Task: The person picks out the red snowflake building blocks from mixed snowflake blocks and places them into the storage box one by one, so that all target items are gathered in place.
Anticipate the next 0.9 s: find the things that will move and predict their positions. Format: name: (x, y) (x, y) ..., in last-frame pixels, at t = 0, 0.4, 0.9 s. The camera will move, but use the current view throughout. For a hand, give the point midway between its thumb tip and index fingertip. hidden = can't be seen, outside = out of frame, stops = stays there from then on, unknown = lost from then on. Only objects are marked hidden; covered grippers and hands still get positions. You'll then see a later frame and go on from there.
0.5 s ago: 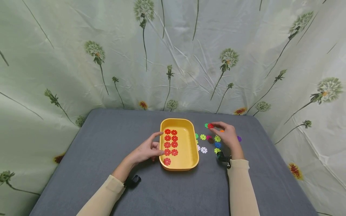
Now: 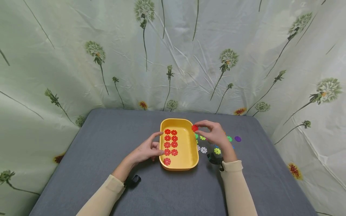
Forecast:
red snowflake block: (195, 128) (180, 144) hidden
right hand: (194, 130) (179, 145) unknown

